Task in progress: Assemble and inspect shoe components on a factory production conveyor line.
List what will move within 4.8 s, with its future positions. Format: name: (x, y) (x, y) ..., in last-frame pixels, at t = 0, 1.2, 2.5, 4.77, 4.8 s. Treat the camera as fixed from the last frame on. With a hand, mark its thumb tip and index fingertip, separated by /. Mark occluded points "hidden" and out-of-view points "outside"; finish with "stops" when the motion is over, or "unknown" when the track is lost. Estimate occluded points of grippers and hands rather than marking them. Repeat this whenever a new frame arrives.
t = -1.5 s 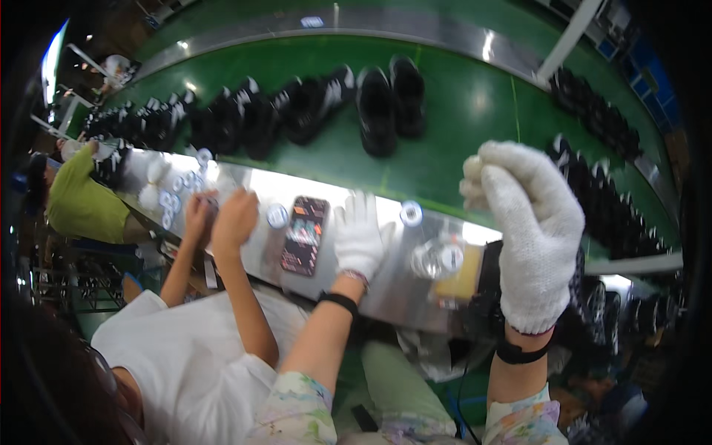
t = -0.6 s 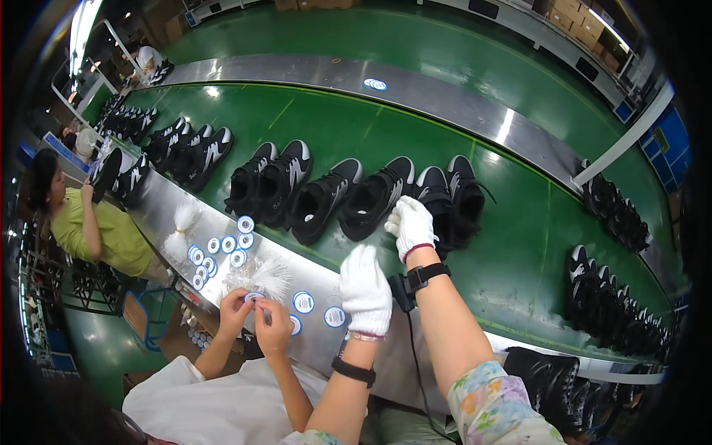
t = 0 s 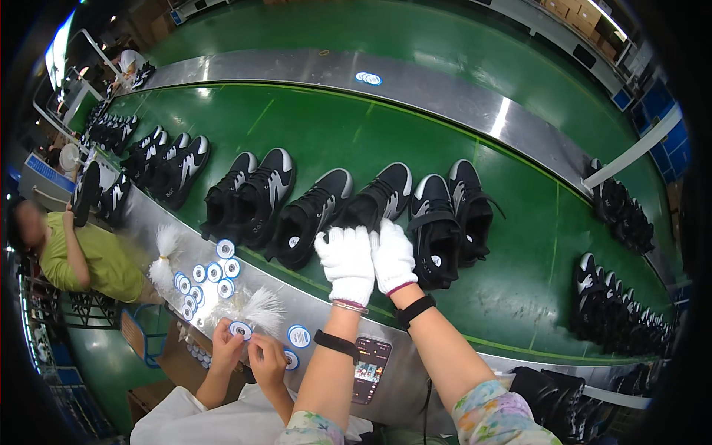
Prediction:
black and grey sneaker: (376, 200) (353, 209) (345, 216) hidden hidden
left hand: (366, 239)/(359, 229) (351, 248)/(340, 255) (382, 311)/(377, 290) unknown
right hand: (373, 232)/(383, 223) (364, 205)/(369, 202) (368, 272)/(364, 239) unknown

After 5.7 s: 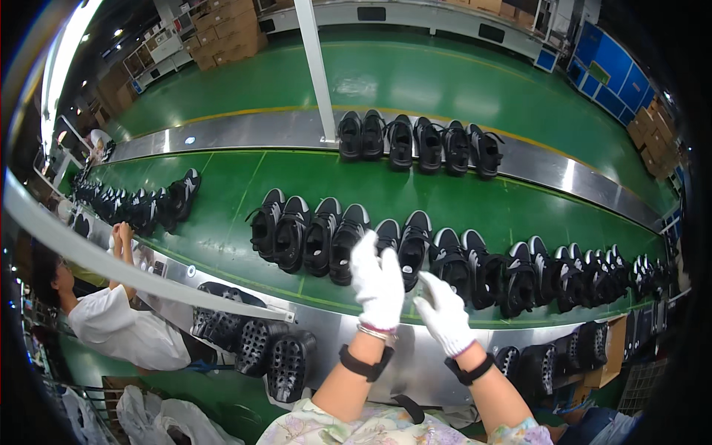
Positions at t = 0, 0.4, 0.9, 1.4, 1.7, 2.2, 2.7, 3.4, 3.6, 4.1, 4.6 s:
black and grey sneaker: (267, 222) (267, 222) (264, 213) (312, 217) (305, 213) (307, 219) (296, 229) stops
black and grey sneaker: (291, 234) (291, 234) (287, 231) (342, 228) (335, 225) (336, 237) (330, 225) stops
black and grey sneaker: (322, 236) (322, 236) (322, 236) (322, 236) (322, 236) (322, 236) (322, 236) (367, 232) stops
black and grey sneaker: (348, 243) (348, 243) (348, 243) (348, 243) (348, 243) (348, 243) (406, 213) (413, 214) (416, 202) stops
black and grey sneaker: (386, 239) (386, 239) (383, 261) (430, 246) (431, 237) (437, 242) stops
black and grey sneaker: (414, 247) (414, 247) (417, 242) (460, 234) (461, 225) (459, 235) stops
black and grey sneaker: (448, 261) (448, 261) (448, 261) (448, 261) (448, 261) (448, 261) (448, 261) (448, 261) (448, 261) (448, 261) (480, 257)
left hand: (390, 252)/(373, 236) (295, 227)/(277, 213) (274, 246)/(272, 224) (335, 236)/(329, 226) (336, 245)/(320, 221) (320, 232)/(315, 220) (406, 248)/(391, 218) (412, 267)/(403, 253) (381, 233)/(372, 231) (338, 245)/(315, 232) (378, 218)/(368, 219)
right hand: (418, 300)/(424, 272) (378, 279)/(394, 242) (401, 284)/(403, 253) (443, 270)/(451, 241) (437, 261)/(447, 239) (514, 293)/(533, 272) (499, 295)/(512, 272) (526, 274)/(532, 250) (506, 248)/(506, 235) (411, 283)/(411, 255) (468, 265)/(469, 259)

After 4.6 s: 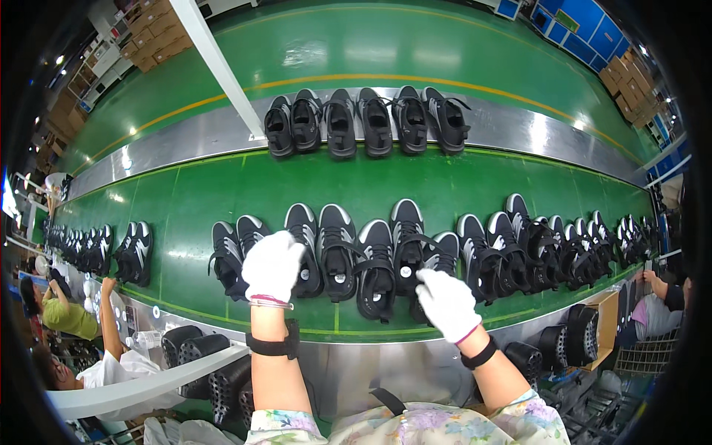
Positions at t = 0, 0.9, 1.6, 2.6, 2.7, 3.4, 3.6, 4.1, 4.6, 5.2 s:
black and grey sneaker: (228, 259) (228, 259) (228, 259) (228, 259) (228, 259) (199, 254) (198, 253) (275, 246) (273, 266) (270, 271)
black and grey sneaker: (254, 236) (254, 236) (254, 236) (254, 236) (254, 236) (231, 253) (231, 253) (312, 246) (312, 275) (308, 280)
black and grey sneaker: (304, 247) (304, 247) (304, 247) (304, 247) (304, 247) (264, 247) (265, 255) (348, 208) (345, 207) (424, 99)
black and grey sneaker: (337, 251) (337, 251) (337, 251) (337, 251) (337, 251) (291, 245) (300, 243) (384, 212) (384, 213) (474, 107)
black and grey sneaker: (376, 269) (374, 252) (372, 174) (478, 125) stops
black and grey sneaker: (407, 245) (408, 240) (424, 179) (520, 141) (515, 141) (510, 155) stops
black and grey sneaker: (438, 265) (394, 290) stops
left hand: (302, 247)/(293, 247) (351, 248)/(344, 254) (276, 252)/(252, 244) (271, 250)/(252, 244) (263, 249)/(246, 245) (219, 274)/(212, 275) (219, 269)/(215, 271) (303, 275)/(291, 270) (300, 303)/(285, 297) (296, 307)/(275, 298)
right hand: (420, 288)/(422, 278) (381, 306)/(384, 285) (408, 214)/(415, 194) (484, 135)/(488, 119) (476, 132)/(480, 117) (277, 294)/(268, 276) (284, 285)/(280, 280) (363, 239)/(353, 233) (345, 242)/(341, 234) (448, 136)/(437, 123)

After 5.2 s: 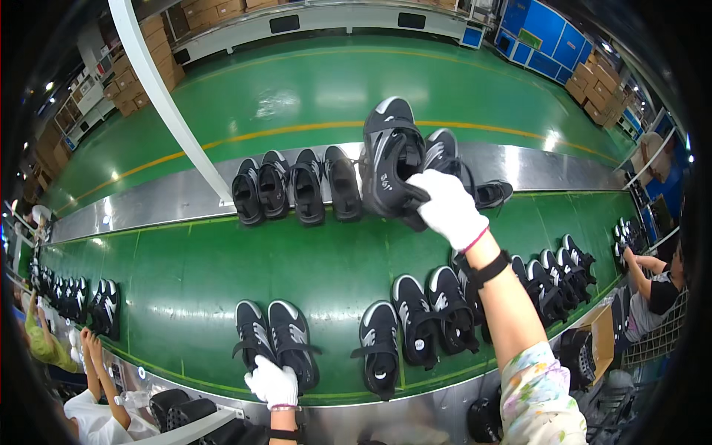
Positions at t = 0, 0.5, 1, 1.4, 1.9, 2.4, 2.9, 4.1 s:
black and grey sneaker: (254, 336) (252, 336) (253, 337) (252, 337) (248, 338) (276, 338) (279, 333) (259, 340)
black and grey sneaker: (293, 343) (288, 347) (288, 347) (287, 347) (284, 346) (314, 348) (316, 342) (293, 349)
black and grey sneaker: (393, 159) (376, 168) (382, 164) stops
black and grey sneaker: (445, 161) (426, 148) (421, 163) stops
black and grey sneaker: (492, 195) (492, 195) (490, 195) (494, 172) (462, 162) (450, 163) stops
stack of black perforated shoe inserts: hidden hidden hidden hidden hidden hidden (567, 391) (562, 375)
left hand: (283, 370)/(261, 362) (282, 371)/(264, 367) (283, 368)/(260, 365) (280, 369)/(258, 365) (274, 373)/(253, 367) (299, 371)/(284, 367) (305, 366)/(282, 359) (409, 441)/(409, 434)
right hand: (420, 197)/(407, 184) (402, 168)/(387, 155) (470, 194)/(488, 187) (492, 176)/(496, 173) (467, 154)/(470, 139) (380, 271)/(379, 252) (340, 432)/(338, 421) (547, 397)/(569, 385)

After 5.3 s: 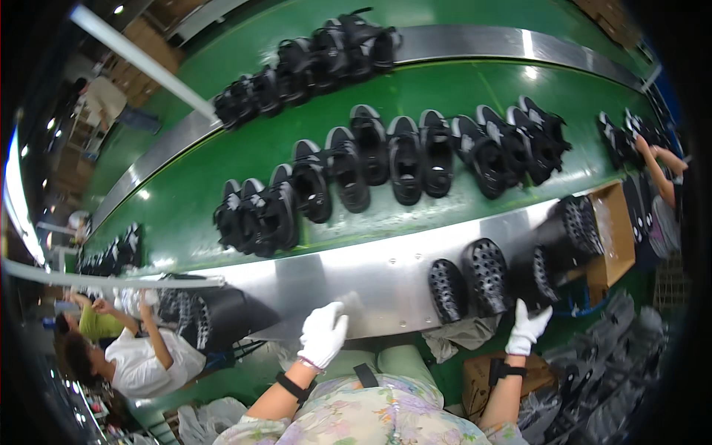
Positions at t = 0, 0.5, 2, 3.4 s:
stack of black perforated shoe inserts: (535, 278) (552, 327) (316, 305) (269, 304)
stack of black perforated shoe inserts: (447, 290) (447, 290) (373, 308) (387, 312)
left hand: (344, 317)/(341, 308) (342, 315)/(338, 301) (268, 295)/(258, 276) (380, 298)/(356, 283)
right hand: (519, 305)/(551, 303) (523, 351)/(548, 341) (391, 336)/(395, 323) (433, 342)/(444, 310)

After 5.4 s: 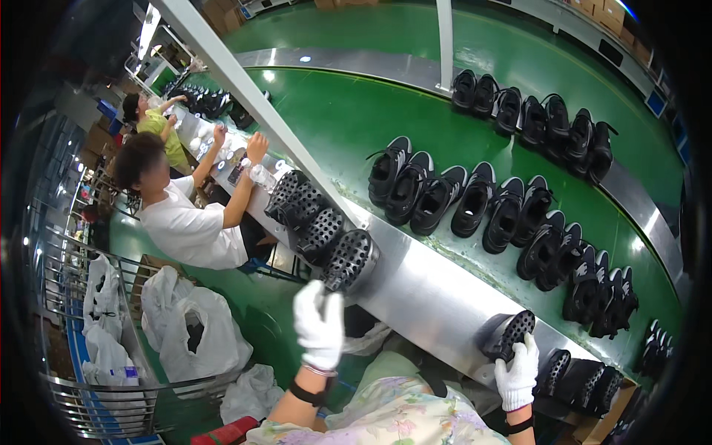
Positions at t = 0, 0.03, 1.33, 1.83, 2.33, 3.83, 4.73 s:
stack of black perforated shoe inserts: (350, 261) (350, 261) (367, 264) (362, 289) (337, 299) (390, 281) (390, 281)
stack of black perforated shoe inserts: (506, 336) (507, 336) (365, 267) (374, 267) (357, 258) (533, 338) (556, 375)
left hand: (343, 299)/(323, 284) (325, 294)/(305, 281) (350, 273)/(314, 250) (341, 291)/(313, 266) (305, 300)/(309, 289) (407, 344)/(396, 330) (532, 366)/(525, 338)
right hand: (501, 363)/(516, 347) (501, 365)/(516, 348) (364, 264)/(389, 227) (367, 263)/(411, 227) (349, 255)/(390, 217) (529, 364)/(564, 346) (528, 394)/(561, 379)

